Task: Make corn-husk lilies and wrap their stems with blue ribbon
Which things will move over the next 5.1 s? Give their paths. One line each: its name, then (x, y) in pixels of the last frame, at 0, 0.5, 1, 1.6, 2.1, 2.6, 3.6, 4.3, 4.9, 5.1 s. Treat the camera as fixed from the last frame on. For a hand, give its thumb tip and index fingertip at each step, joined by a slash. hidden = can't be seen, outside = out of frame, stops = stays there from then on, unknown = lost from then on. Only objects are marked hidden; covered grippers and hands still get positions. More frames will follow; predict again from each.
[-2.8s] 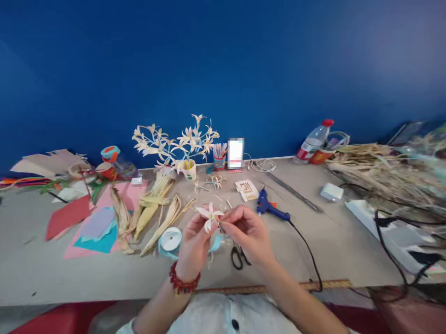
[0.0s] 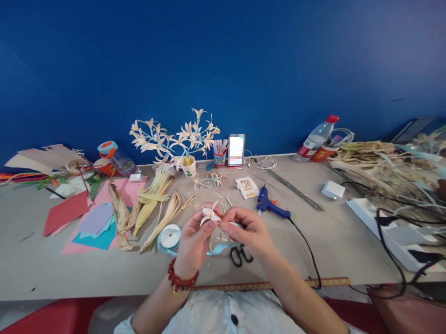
corn-husk lily with stem: (210, 216) (211, 214) (213, 213) (212, 215) (210, 214) (211, 213) (210, 214) (211, 207) (213, 202) (213, 202)
light blue ribbon trailing from its spool: (218, 249) (218, 243) (219, 250) (218, 249) (218, 247) (218, 250) (217, 246) (217, 245) (219, 241) (218, 239)
left hand: (216, 219)/(217, 219) (218, 221)/(216, 218) (217, 219)/(216, 220) (213, 220)/(213, 220) (214, 221)/(211, 216) (216, 220)/(213, 215) (215, 223)/(213, 221) (214, 216)/(212, 214) (217, 206)/(219, 210) (217, 207)/(219, 208)
right hand: (221, 224)/(225, 228) (220, 224)/(225, 228) (221, 223)/(227, 228) (220, 222)/(225, 228) (220, 221)/(224, 227) (221, 221)/(224, 227) (221, 225)/(224, 231) (219, 218)/(224, 224) (218, 210)/(222, 215) (218, 211)/(223, 215)

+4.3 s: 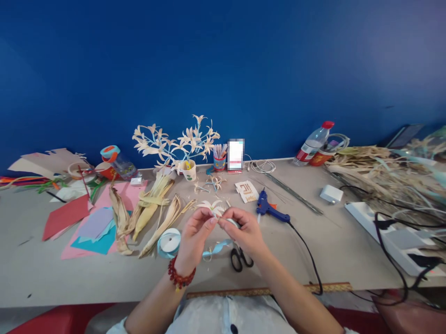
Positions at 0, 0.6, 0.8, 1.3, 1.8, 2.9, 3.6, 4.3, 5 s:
light blue ribbon trailing from its spool: (217, 248) (219, 244) (219, 242) (218, 241) (216, 237) (219, 237) stops
left hand: (215, 218)/(212, 217) (217, 209)/(219, 213) stops

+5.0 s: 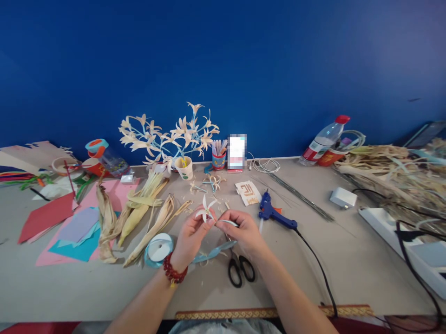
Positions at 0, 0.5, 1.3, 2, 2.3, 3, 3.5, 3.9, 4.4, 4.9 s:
right hand: (218, 222)/(223, 229) (217, 232)/(225, 234) (218, 225)/(220, 227) stops

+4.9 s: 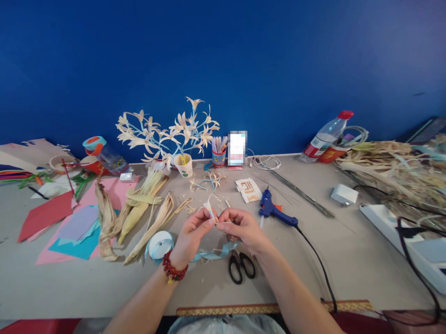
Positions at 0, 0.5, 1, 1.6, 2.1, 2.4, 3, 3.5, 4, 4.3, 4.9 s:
corn-husk lily with stem: (210, 209) (210, 209) (210, 209) (207, 208) (209, 208) (210, 207) (209, 205) (211, 207) (211, 209) (210, 211) (177, 230)
light blue ribbon trailing from its spool: (216, 256) (216, 256) (217, 256) (216, 254) (216, 257) (217, 254) (217, 253) (217, 255) (216, 255) (217, 256) (200, 265)
left hand: (215, 220)/(215, 222) (215, 218)/(215, 222) (216, 220)/(215, 224) (216, 217)/(214, 220) (217, 220)/(216, 224) (217, 219)/(216, 222) (217, 219)/(215, 222) (218, 220)/(216, 224) (219, 223)/(217, 227) (218, 224)/(215, 226) (198, 228)/(197, 232)
right hand: (217, 224)/(222, 225) (218, 223)/(221, 225) (218, 225)/(223, 225) (217, 222)/(221, 224) (219, 226)/(221, 228) (220, 225)/(223, 228) (220, 226)/(227, 223) (218, 226)/(222, 228) (219, 228)/(224, 230) (220, 228)/(223, 230) (225, 316)/(213, 293)

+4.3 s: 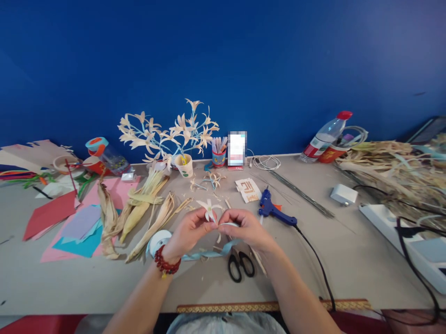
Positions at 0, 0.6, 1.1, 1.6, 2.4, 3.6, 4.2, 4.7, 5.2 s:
corn-husk lily with stem: (210, 210) (177, 228) (182, 226) (186, 238) (189, 247) (183, 224) (184, 221) (187, 221) (191, 224)
light blue ribbon trailing from its spool: (216, 254) (199, 262) (206, 256) (208, 251) (214, 256) (202, 249) (204, 246) (205, 248) (205, 251)
left hand: (217, 223)/(215, 225) (198, 226)/(197, 230) (202, 229)/(202, 234) (202, 232)/(204, 234) (204, 238)/(209, 240) (202, 228)/(201, 230) (204, 228)/(203, 232) (206, 227)/(204, 231) (209, 232)/(206, 233)
right hand: (219, 227)/(223, 228) (223, 310)/(211, 288) (214, 238)/(212, 234) (215, 235)/(213, 241) (219, 237)/(220, 243) (225, 231)/(219, 228) (279, 220)/(274, 207) (267, 218)/(261, 212) (217, 236)/(213, 237)

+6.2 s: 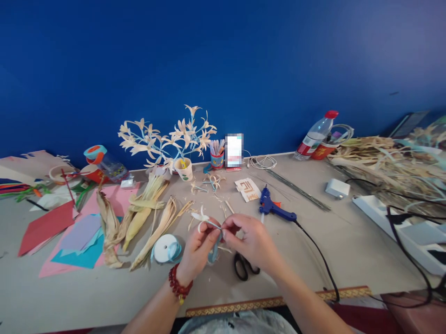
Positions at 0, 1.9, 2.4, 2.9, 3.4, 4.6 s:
light blue ribbon trailing from its spool: (214, 249) hidden (216, 232) stops
blue hot glue gun: (270, 204) (270, 204) (271, 200) (275, 197) (287, 195) (274, 220)
right hand: (227, 232)/(224, 234) (279, 213)/(274, 201) (280, 208)/(274, 198) (285, 206)/(278, 198) (282, 202)/(276, 203) (268, 230)/(267, 226)

